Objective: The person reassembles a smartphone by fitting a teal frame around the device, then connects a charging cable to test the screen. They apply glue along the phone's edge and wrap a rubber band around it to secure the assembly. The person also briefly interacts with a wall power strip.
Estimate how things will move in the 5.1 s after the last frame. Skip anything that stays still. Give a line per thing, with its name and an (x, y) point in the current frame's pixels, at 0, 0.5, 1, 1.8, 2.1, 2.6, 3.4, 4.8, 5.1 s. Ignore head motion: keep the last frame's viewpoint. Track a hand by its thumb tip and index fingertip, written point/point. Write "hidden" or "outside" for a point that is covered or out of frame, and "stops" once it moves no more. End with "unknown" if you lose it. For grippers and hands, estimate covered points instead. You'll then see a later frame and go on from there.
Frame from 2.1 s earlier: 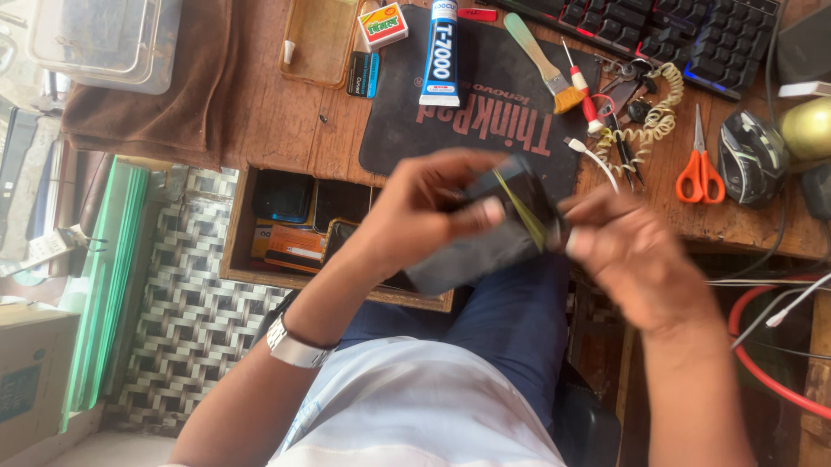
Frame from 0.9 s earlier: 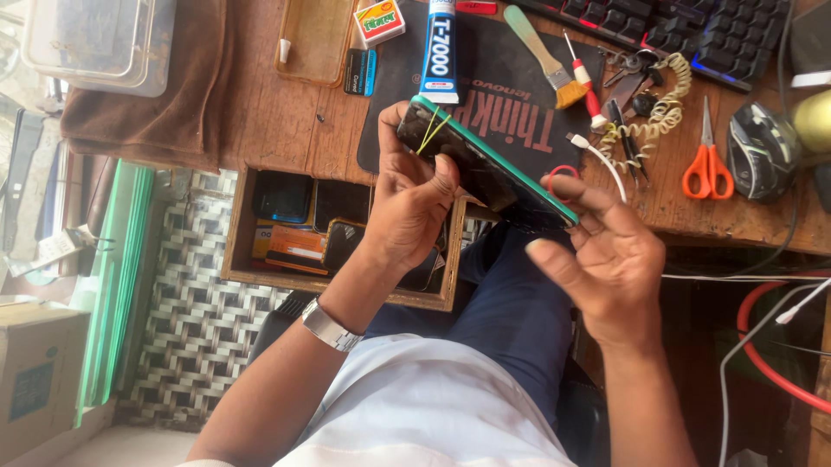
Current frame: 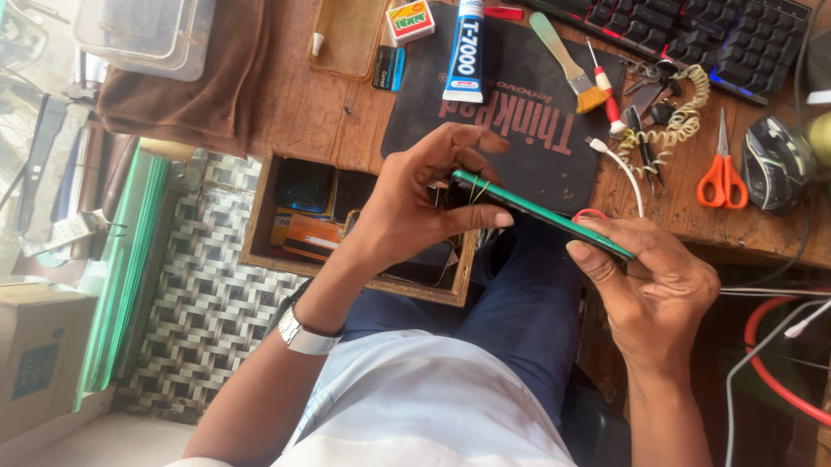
smartphone with teal frame: (540, 217) (544, 228) (551, 242) (536, 233) (535, 233) (531, 246) (531, 273) (492, 266) (463, 207)
red rubber band: (590, 215) (591, 224) (586, 215) (588, 215) (585, 218) (567, 226) (565, 254) (529, 252) (498, 239)
left hand: (508, 224)/(503, 146) (507, 234)/(503, 201) (530, 256)/(533, 222) (521, 246)/(516, 216) (518, 244)/(519, 218) (535, 265)/(529, 231) (539, 294)/(540, 265) (512, 254)/(509, 230) (465, 178)/(469, 172)
right hand: (574, 246)/(588, 226) (579, 255)/(591, 234) (586, 253)/(596, 221) (580, 252)/(597, 221) (574, 253)/(589, 223) (565, 260)/(579, 231) (585, 256)/(613, 226) (537, 278)/(554, 283) (543, 311)/(526, 314)

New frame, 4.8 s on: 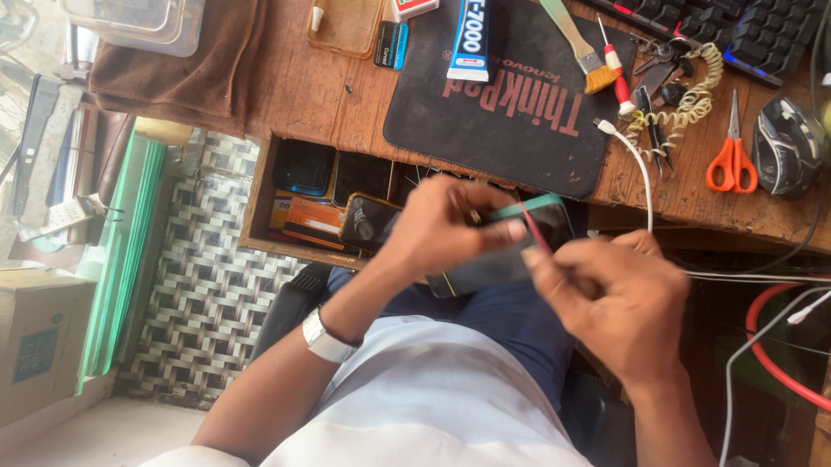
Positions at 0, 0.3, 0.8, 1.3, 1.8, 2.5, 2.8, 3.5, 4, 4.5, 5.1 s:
smartphone with teal frame: (496, 249) (467, 189) (463, 172) (529, 239) (515, 231) (508, 209) (506, 213) (524, 200) (542, 210) (537, 234) (540, 262)
red rubber band: (536, 233) (504, 221) (543, 201) (568, 237) (545, 249) (537, 228) (538, 238) (560, 219) (557, 213) (582, 245) (574, 257)
left hand: (517, 237)/(514, 213) (471, 159)/(474, 153) (446, 129)/(460, 136) (529, 250)/(542, 222) (536, 240)/(530, 206) (512, 188)/(513, 165) (509, 188)/(512, 167) (507, 173)/(516, 154) (534, 216)/(536, 179) (551, 253)/(555, 224) (555, 280)/(548, 250)
right hand: (543, 261)/(559, 266) (547, 295)/(530, 298) (734, 285)/(686, 242) (581, 266)/(558, 193) (535, 280)/(569, 253) (553, 322)/(549, 307) (567, 347)/(560, 335) (682, 328)/(645, 328) (618, 258)/(623, 206) (565, 254)/(583, 214) (563, 271)/(563, 242)

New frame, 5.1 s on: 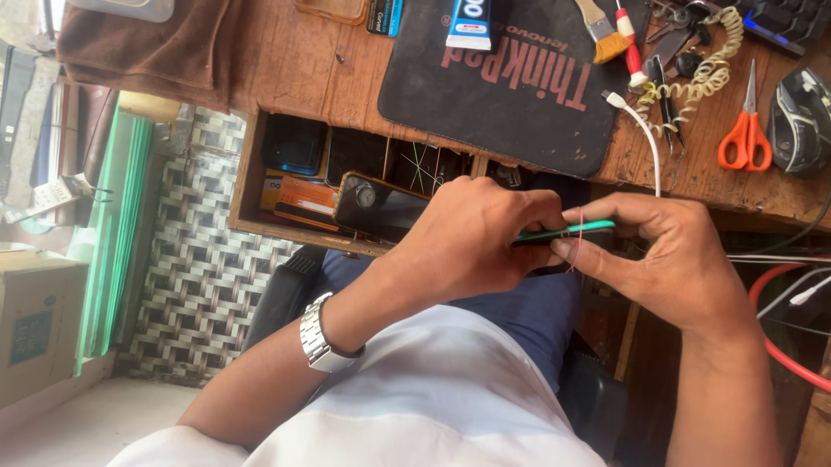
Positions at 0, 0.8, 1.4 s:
smartphone with teal frame: (543, 241) (528, 184) (513, 115)
red rubber band: (578, 236) (559, 161) (476, 97)
left hand: (558, 260)/(551, 229) (540, 172)/(540, 113) (500, 105)/(464, 81)
right hand: (566, 250)/(566, 220) (652, 126)/(613, 143) (551, 145)/(550, 102)

